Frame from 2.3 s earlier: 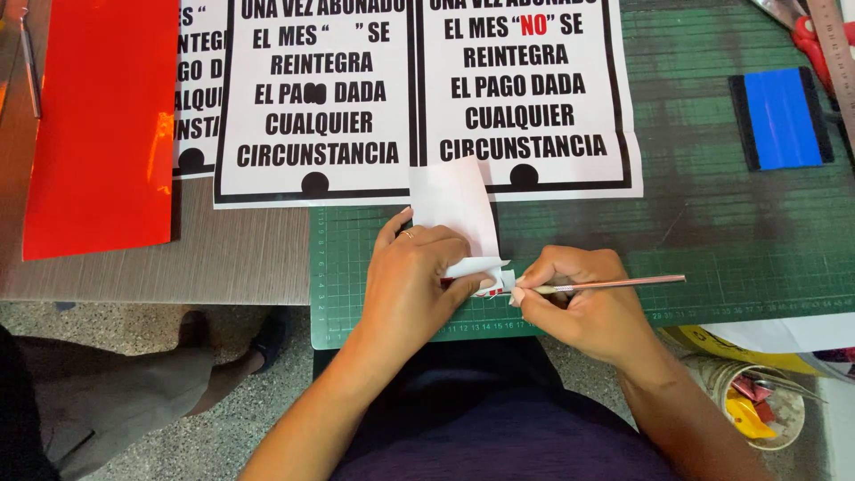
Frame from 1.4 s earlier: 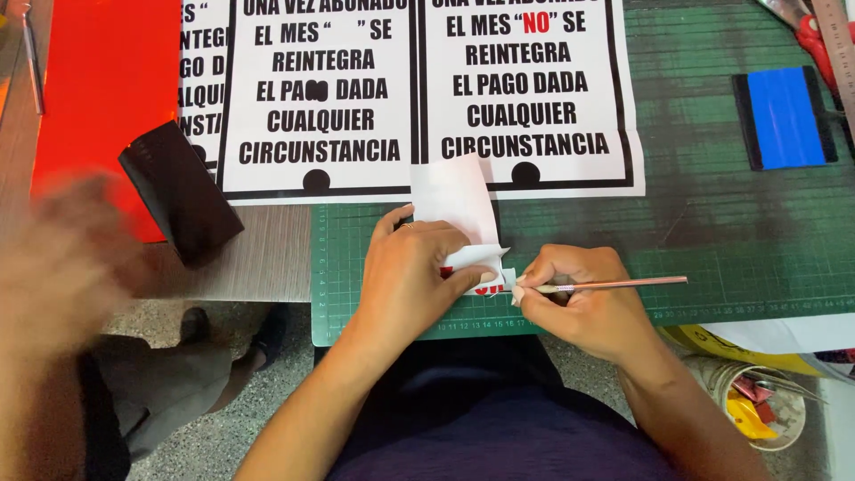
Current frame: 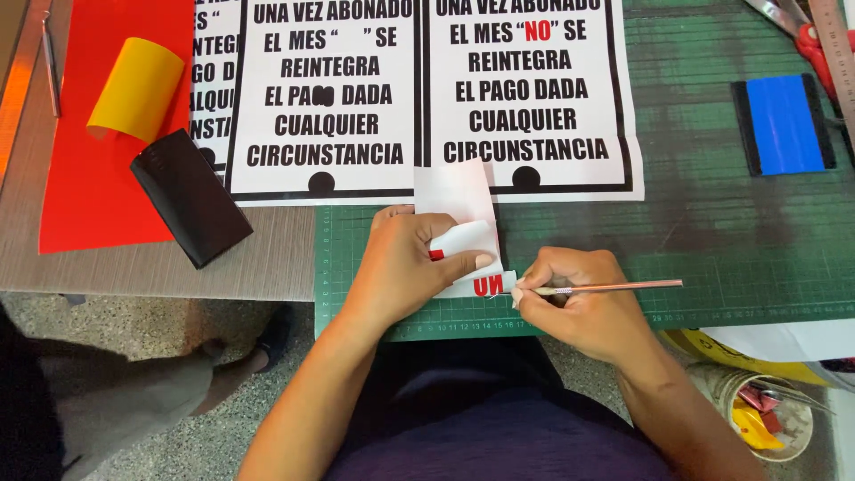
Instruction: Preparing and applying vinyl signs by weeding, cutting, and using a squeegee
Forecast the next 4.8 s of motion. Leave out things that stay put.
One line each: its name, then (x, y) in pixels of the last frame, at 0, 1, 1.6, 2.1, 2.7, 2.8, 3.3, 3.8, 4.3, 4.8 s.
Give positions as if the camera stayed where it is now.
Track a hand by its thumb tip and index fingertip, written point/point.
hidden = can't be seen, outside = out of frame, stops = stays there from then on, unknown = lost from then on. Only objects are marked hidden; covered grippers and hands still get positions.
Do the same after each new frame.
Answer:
white backing paper: (458, 220) (429, 205) outside outside (766, 206) stops
red NO decal on transfer tape: (488, 285) (483, 283) hidden hidden (496, 277) (491, 268) (432, 251) (442, 253) (405, 215) (479, 193)
metal weeding pick: (598, 287) (606, 309) (676, 330) (652, 317) (618, 287) (595, 287) (453, 258) (684, 256) (667, 212) (446, 106)
double ATENCIÓN sign sheet: (422, 80) (422, 80) (422, 80) (422, 80) (419, 70) (431, 67) (402, 67) stops
left hand: (487, 261)/(459, 263) (454, 228)/(428, 220) outside (851, 304)/(839, 212) (390, 249)/(373, 183) (405, 255)/(387, 184) (423, 291)/(397, 256) (404, 265)/(396, 261) (371, 244)/(373, 242) (416, 302)/(446, 232)
right hand: (522, 292)/(527, 292) (518, 296)/(518, 287) (523, 298)/(549, 309) (518, 299)/(529, 302) (533, 287)/(539, 288) (532, 282)/(537, 284) (491, 274)/(495, 277) (635, 274)/(649, 303) (664, 239)/(679, 276) (478, 246)/(474, 227)

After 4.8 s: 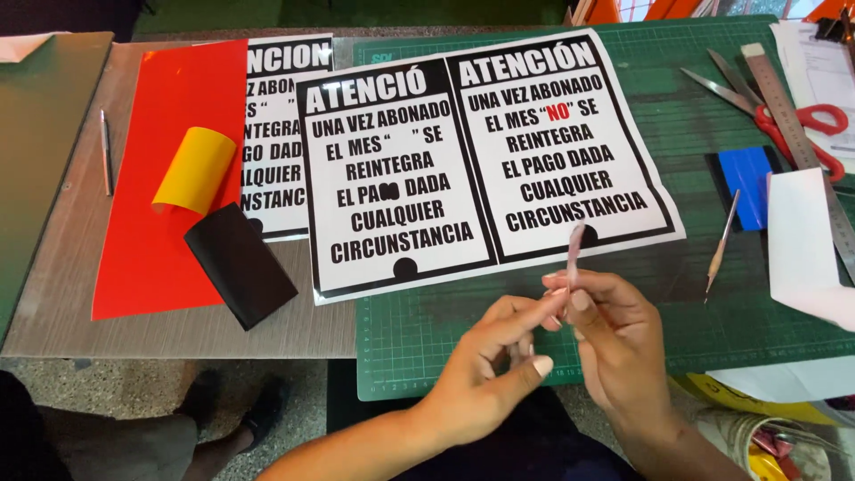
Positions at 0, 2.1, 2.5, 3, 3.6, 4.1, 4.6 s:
red NO decal on transfer tape: (574, 254) hidden (690, 106) (619, 91) (586, 65) (548, 134) (543, 136)
double ATENCIÓN sign sheet: (473, 158) (519, 207) stops
steel ruler: (808, 163) (692, 75) (499, 178) (495, 226) (493, 198) (481, 194) (480, 190)
black vinyl piece: (240, 266) (240, 266) (240, 266) (218, 290) (224, 285) stops
left hand: (548, 361)/(560, 293) (569, 404)/(550, 320) (434, 334)/(388, 297) (311, 326)/(285, 310) (452, 300)/(406, 235) (464, 301)/(428, 221) (465, 299)/(427, 217)
right hand: (577, 300)/(564, 282) (754, 209)/(749, 216) (640, 233)/(722, 136) (605, 214)/(657, 109) (585, 170)/(629, 60) (557, 226)/(589, 139) (550, 234)/(580, 144)

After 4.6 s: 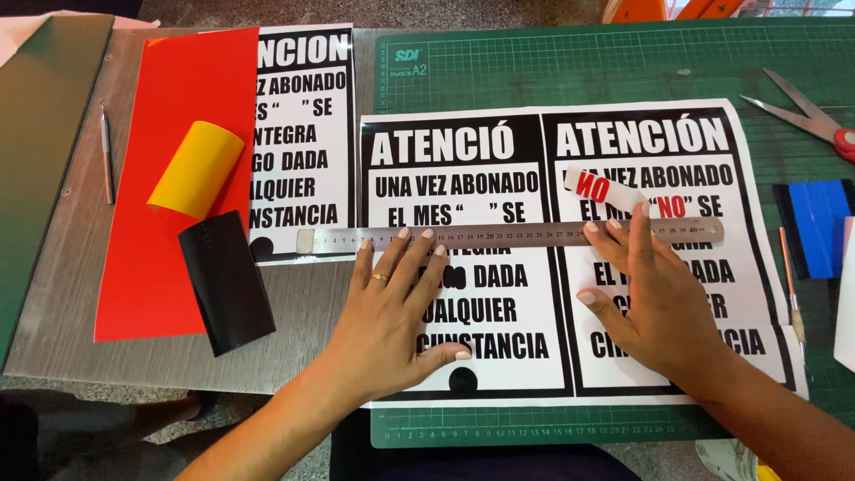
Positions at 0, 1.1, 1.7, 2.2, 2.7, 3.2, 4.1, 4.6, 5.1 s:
red NO decal on transfer tape: (596, 187) (588, 205) (540, 247) (522, 290) (500, 232) (483, 209) stops
left hand: (470, 354)/(446, 252) (466, 347)/(445, 253) (517, 281)/(534, 231) (480, 295)/(488, 260) (466, 221)/(486, 211) (445, 200)/(460, 175) (447, 203)/(459, 174) (449, 206)/(455, 176) (451, 212)/(454, 182)
right hand: (580, 295)/(638, 208) (587, 301)/(641, 216) (588, 344)/(557, 317) (558, 322)/(541, 320) (546, 238)/(550, 242) (506, 200)/(519, 202) (507, 207)/(520, 207) (506, 210)/(521, 208) (499, 212)/(519, 211)

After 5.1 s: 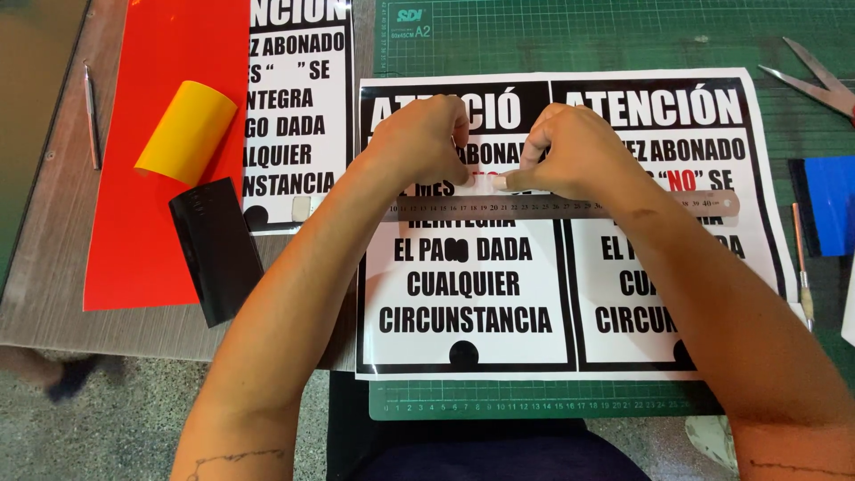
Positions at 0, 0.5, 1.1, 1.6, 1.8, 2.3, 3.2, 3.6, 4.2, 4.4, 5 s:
left hand: (456, 180)/(460, 149) (456, 178)/(462, 148) (457, 175)/(462, 146) (457, 173)/(461, 147) (454, 173)/(456, 147) (432, 157)/(445, 161) (454, 179)/(457, 175) (455, 183)/(458, 177) stops

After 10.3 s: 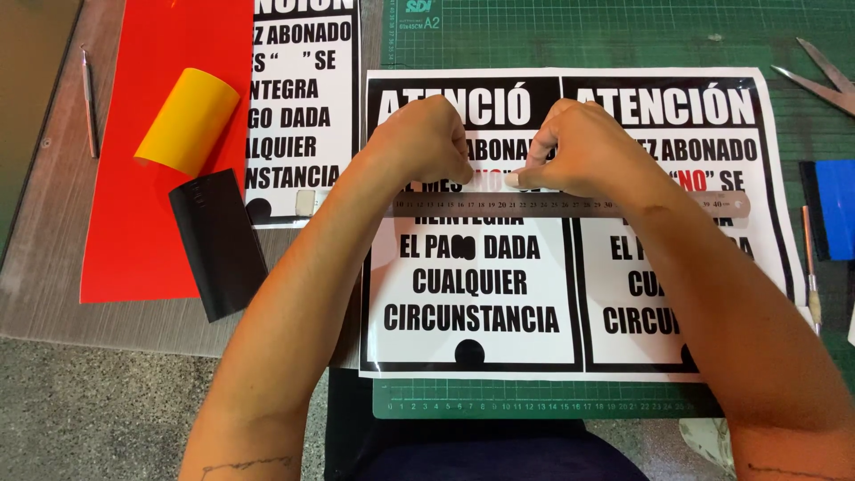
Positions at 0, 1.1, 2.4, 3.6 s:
left hand: (457, 180)/(462, 173) (463, 178)/(464, 171) (465, 178)/(462, 166) (513, 322)/(478, 228)

